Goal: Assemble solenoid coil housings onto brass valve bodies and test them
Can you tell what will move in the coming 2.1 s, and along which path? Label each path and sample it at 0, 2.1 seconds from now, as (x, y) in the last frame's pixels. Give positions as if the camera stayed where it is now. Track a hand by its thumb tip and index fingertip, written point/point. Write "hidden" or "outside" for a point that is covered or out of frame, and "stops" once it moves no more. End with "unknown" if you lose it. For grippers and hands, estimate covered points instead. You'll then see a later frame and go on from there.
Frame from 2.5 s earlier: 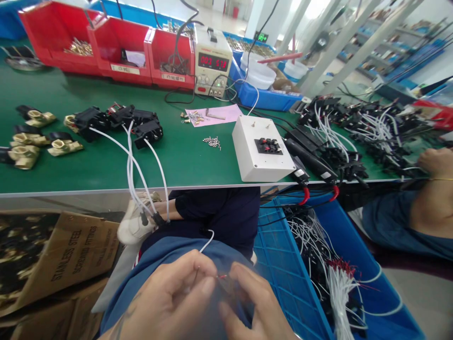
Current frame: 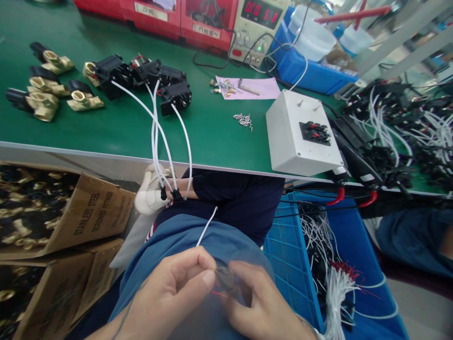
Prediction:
blue-handled cutting pliers: (230, 281) (268, 62)
left hand: (229, 269)/(211, 291) (191, 178)/(205, 195)
right hand: (219, 292)/(237, 300) (272, 47)/(273, 51)

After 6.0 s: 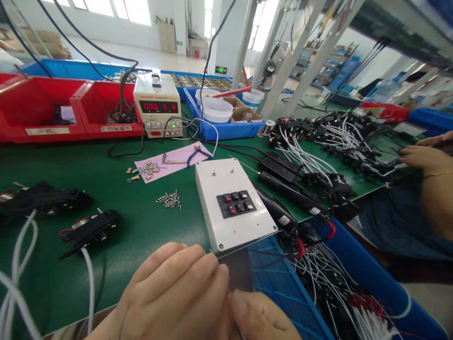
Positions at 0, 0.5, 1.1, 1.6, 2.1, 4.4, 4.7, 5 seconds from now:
white test cable with black connector and red/black leads: (258, 254) (281, 239) (259, 215) (262, 216) (264, 214) (214, 331) outside outside
black coil housing with white cable: (88, 231) (88, 231) (88, 231) (88, 231) (88, 231) (88, 231) (88, 231) (81, 210)
left hand: (211, 284)/(222, 274) (231, 179)/(233, 186) (235, 179)/(237, 190) (236, 177)/(236, 191) (239, 178)/(239, 193) outside outside outside

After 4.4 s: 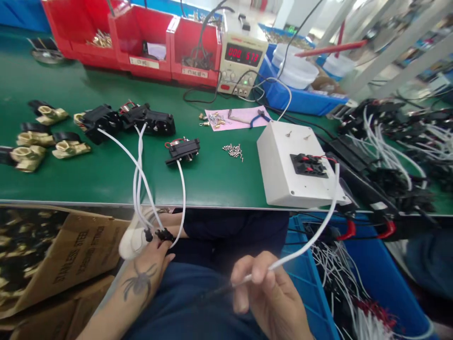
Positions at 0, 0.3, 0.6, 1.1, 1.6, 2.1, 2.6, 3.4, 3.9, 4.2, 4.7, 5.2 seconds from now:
white test cable with black connector and red/black leads: (315, 236) (313, 244) (308, 254) (276, 237) (337, 264) (322, 250) (322, 250) (342, 262) (363, 266) (332, 244) (317, 241) (317, 241)
black coil housing with white cable: (183, 149) (183, 149) (172, 137) (172, 135) (173, 135) (176, 138) (177, 139) (179, 142) (179, 142) (180, 142) (188, 145) (195, 152)
left hand: (174, 249)/(172, 245) (180, 268)/(181, 277) (181, 264)/(189, 280) (200, 260)/(202, 268) (202, 275)/(208, 271) (215, 271)/(225, 282) unknown
right hand: (266, 269)/(256, 281) (268, 276)/(258, 283) (274, 266)/(248, 273) outside/(195, 323) outside/(275, 324) (281, 311)/(266, 299) (279, 298)/(264, 290) (282, 319)/(263, 301) (273, 319)/(260, 298) (247, 293)/(233, 275) (330, 105)/(317, 117) (290, 121)/(289, 132)

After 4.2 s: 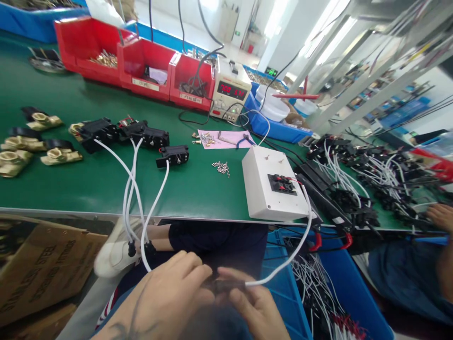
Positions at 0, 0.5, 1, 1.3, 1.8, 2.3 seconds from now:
white test cable with black connector and red/black leads: (297, 249) (285, 246) stops
black coil housing with white cable: (173, 156) (180, 156) (186, 164) (193, 171) (201, 181) (213, 216)
left hand: (212, 279)/(212, 271) (182, 155)/(171, 149) (186, 160)/(171, 152) (197, 172)/(189, 161) (207, 186)/(194, 167) (228, 234)/(212, 196)
right hand: (229, 299)/(217, 283) (295, 140)/(287, 146) (268, 147)/(267, 155) (264, 153)/(266, 154) (263, 153)/(265, 149) (274, 137)/(269, 155)

